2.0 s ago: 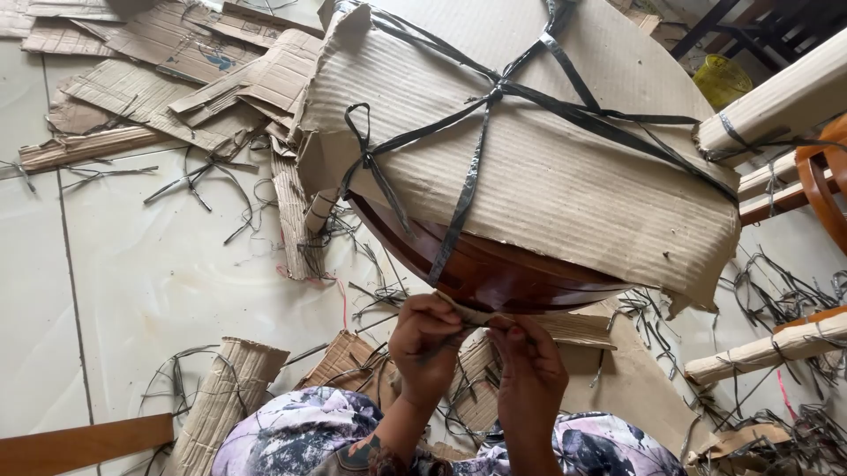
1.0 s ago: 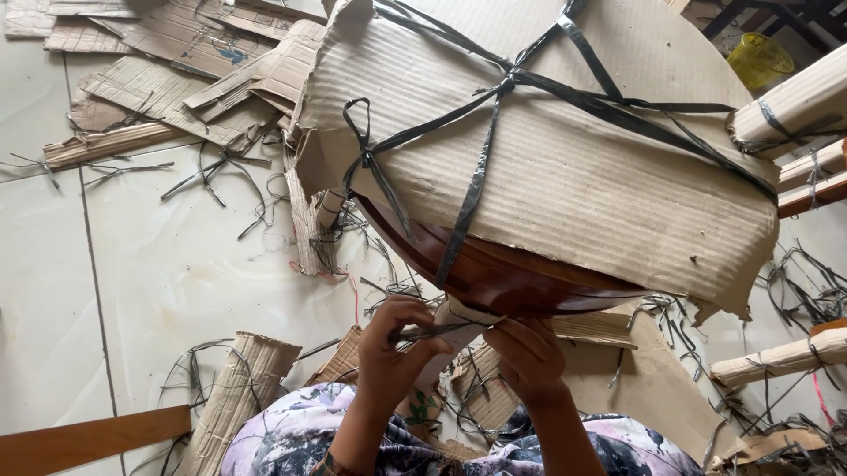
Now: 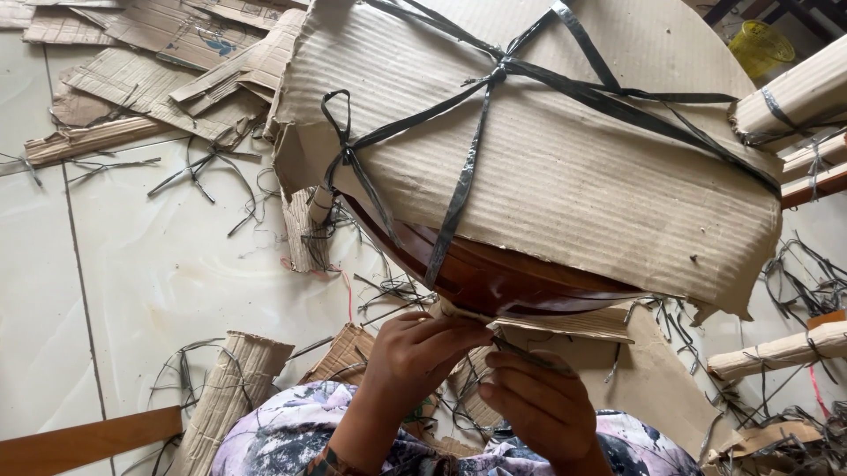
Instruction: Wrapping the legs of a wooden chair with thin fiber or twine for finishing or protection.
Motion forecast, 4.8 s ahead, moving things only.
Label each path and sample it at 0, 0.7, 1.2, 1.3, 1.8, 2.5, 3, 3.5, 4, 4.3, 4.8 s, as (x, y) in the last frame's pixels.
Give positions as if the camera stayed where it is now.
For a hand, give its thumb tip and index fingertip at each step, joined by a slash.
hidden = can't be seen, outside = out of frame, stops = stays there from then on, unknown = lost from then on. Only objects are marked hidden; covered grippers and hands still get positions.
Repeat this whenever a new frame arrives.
black plastic twine piece: (503, 341) (487, 331) (488, 340) (488, 333) (476, 323) stops
black plastic twine piece: hidden hidden hidden hidden hidden hidden hidden (460, 394) (487, 364) (503, 359) (469, 336)
left hand: (478, 344)/(484, 339) (472, 349)/(483, 331) (463, 351)/(475, 323) (465, 352)/(477, 327) (473, 343)/(453, 308) (450, 326)/(436, 337) (396, 337)/(412, 348) (425, 370)/(433, 380) (418, 348)/(431, 359) (394, 318)/(411, 303) (416, 312)/(430, 309)
right hand: (483, 401)/(479, 394) (501, 347)/(498, 337) (509, 357)/(489, 332) (490, 354)/(489, 330) (490, 351)/(488, 330) (516, 330)/(513, 322) (482, 363)/(479, 355) (469, 395)/(466, 385) (508, 368)/(503, 361) (517, 356)/(510, 349) (495, 343)/(476, 334)

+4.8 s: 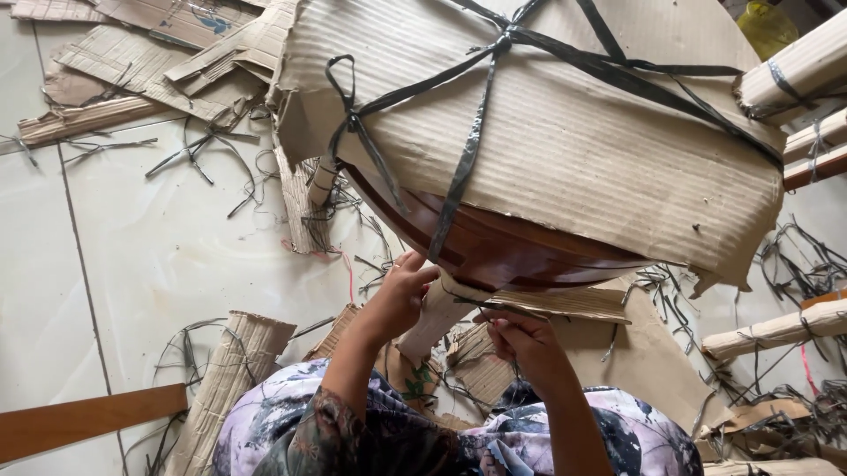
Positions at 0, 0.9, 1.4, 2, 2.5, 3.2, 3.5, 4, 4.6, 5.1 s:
black plastic twine piece: (474, 317) (485, 360) (470, 324) (508, 339) (471, 318) (467, 326) (462, 337) (470, 346) (466, 343) (476, 350)
left hand: (422, 294)/(436, 290) (419, 287)/(439, 279) (403, 297)/(425, 288) (437, 297)/(453, 263) (434, 296)/(446, 256) (409, 303)/(413, 304) (449, 344)/(449, 345) (463, 354)/(469, 351) (448, 351)/(460, 353) (444, 358)/(461, 352)
right hand: (499, 324)/(480, 315) (513, 357)/(510, 358) (573, 333)/(568, 336) (494, 304)/(492, 303) (499, 305)/(496, 309) (499, 315)/(494, 310) (477, 345)/(472, 336) (444, 405)/(437, 392) (477, 353)/(475, 343) (499, 351)/(494, 335)

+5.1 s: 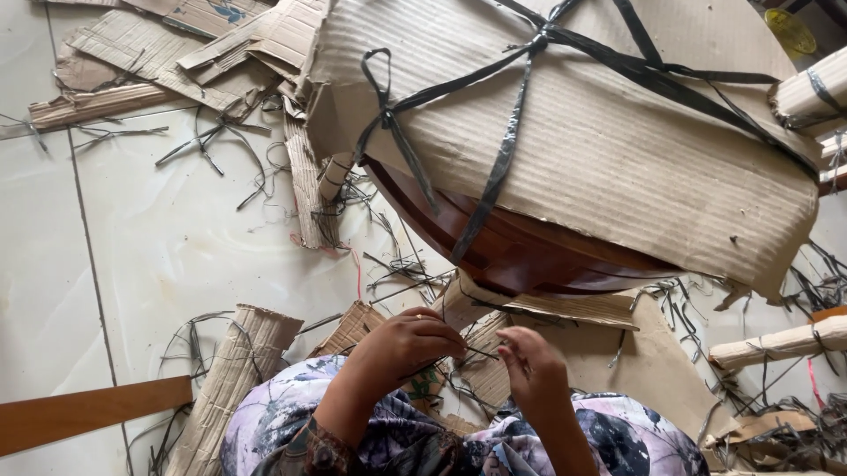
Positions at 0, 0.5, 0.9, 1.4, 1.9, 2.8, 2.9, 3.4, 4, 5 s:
black plastic twine piece: (479, 350) (465, 339) (457, 331) (461, 331) (462, 331) (461, 326) (460, 326) (467, 330) (465, 334) (449, 319)
left hand: (448, 359)/(465, 353) (447, 360)/(461, 355) (448, 361)/(460, 362) (450, 359)/(462, 358) (447, 355)/(460, 361) (444, 354)/(459, 356) (445, 356)/(459, 356) (448, 362)/(457, 362) (430, 316)/(432, 342) (434, 331)/(427, 302)
right hand: (501, 352)/(496, 336) (463, 352)/(461, 340) (466, 341)/(455, 336) (460, 352)/(461, 339) (459, 341)/(460, 342) (464, 344)/(468, 337) (466, 343)/(471, 336) (473, 357)/(478, 329) (501, 357)/(485, 361) (489, 311)/(485, 319)

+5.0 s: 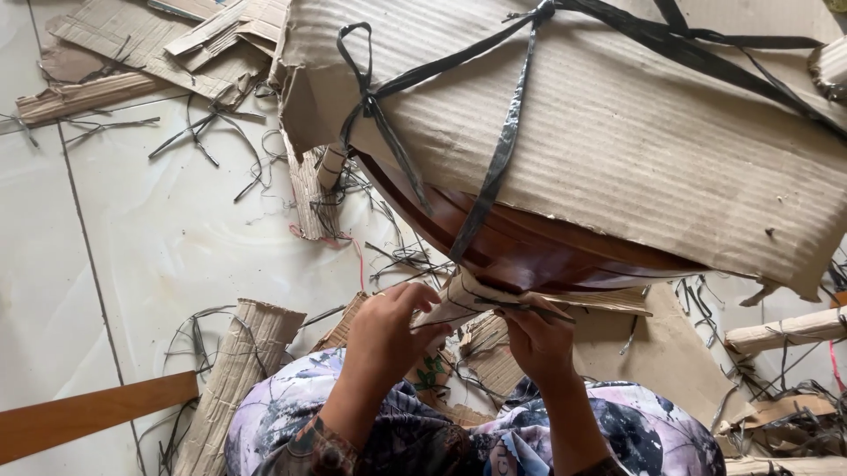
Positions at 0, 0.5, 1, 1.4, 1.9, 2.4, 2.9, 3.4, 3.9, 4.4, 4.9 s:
black plastic twine piece: (457, 317) (480, 313) (483, 312) (486, 320) (479, 319) (482, 314) (479, 315) stops
left hand: (441, 330)/(433, 300) (462, 338)/(465, 347) (466, 334)/(474, 335) (482, 346)/(482, 325) (471, 331)/(480, 328) (468, 330)/(474, 323) (455, 341)/(451, 305) (473, 336)/(437, 300) (470, 330)/(451, 301) (444, 307)/(427, 284) (423, 384)/(412, 365)
right hand: (499, 308)/(495, 317) (503, 316)/(500, 310) (506, 319)/(505, 315) (484, 369)/(478, 366) (485, 342)/(482, 336) (492, 327)/(488, 320) (488, 330)/(478, 322) (482, 324)/(472, 316) (476, 337)/(477, 321) (515, 320)/(521, 313) (555, 362)/(549, 354)

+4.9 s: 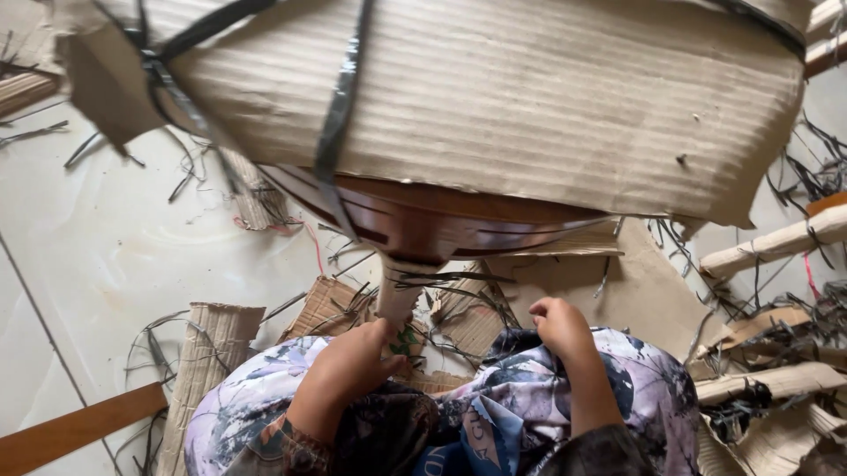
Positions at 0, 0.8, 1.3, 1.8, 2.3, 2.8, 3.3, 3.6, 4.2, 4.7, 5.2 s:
black plastic twine piece: hidden (478, 328) (495, 302) (497, 315) (434, 324) (497, 278) (413, 289) (406, 326) (408, 313) stops
left hand: (397, 364)/(384, 346) (427, 350)/(420, 332) (452, 317)/(457, 336) (421, 307)/(428, 316) (407, 322)/(409, 329) (371, 279)/(370, 251) (361, 287)/(363, 275) (367, 329)/(375, 328) (401, 332)/(409, 332) (399, 334)/(403, 333) (397, 338)/(402, 337)
right hand: (536, 321)/(531, 313) (475, 322)/(475, 321) (519, 284)/(518, 289) (542, 284)/(545, 273) (457, 326)/(450, 337) (486, 271)/(482, 274) (451, 285)/(454, 296) (434, 317)/(430, 316) (415, 339)/(406, 321) (415, 320)/(417, 311) (420, 320)/(412, 316)

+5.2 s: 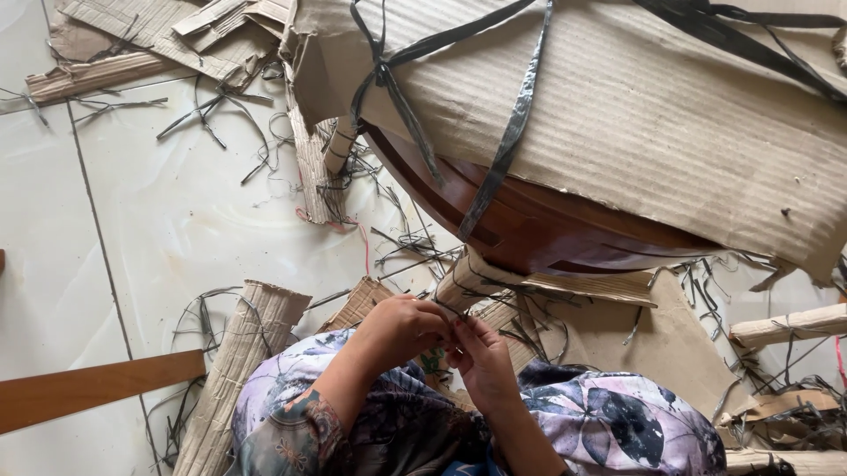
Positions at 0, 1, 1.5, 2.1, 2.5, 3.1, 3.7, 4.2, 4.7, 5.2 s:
black plastic twine piece: (455, 317) (460, 332) (465, 337) (468, 321) (466, 319) (465, 320) (462, 312) (479, 312) (472, 327) (468, 333)
left hand: (441, 339)/(447, 339) (451, 334)/(452, 317) (451, 333)/(466, 329) (459, 336)/(467, 333) (456, 344)/(463, 343) (451, 342)/(456, 342) (446, 309)/(448, 330) (465, 310)/(440, 322) (465, 318)/(470, 316) (468, 318)/(474, 321)
right hand: (460, 327)/(452, 322) (466, 331)/(467, 325) (461, 339)/(460, 333) (470, 334)/(470, 320) (466, 326)/(460, 319) (475, 322)/(459, 330) (481, 303)/(478, 313) (496, 312)/(485, 320) (477, 339)/(479, 333) (479, 336)/(462, 340)

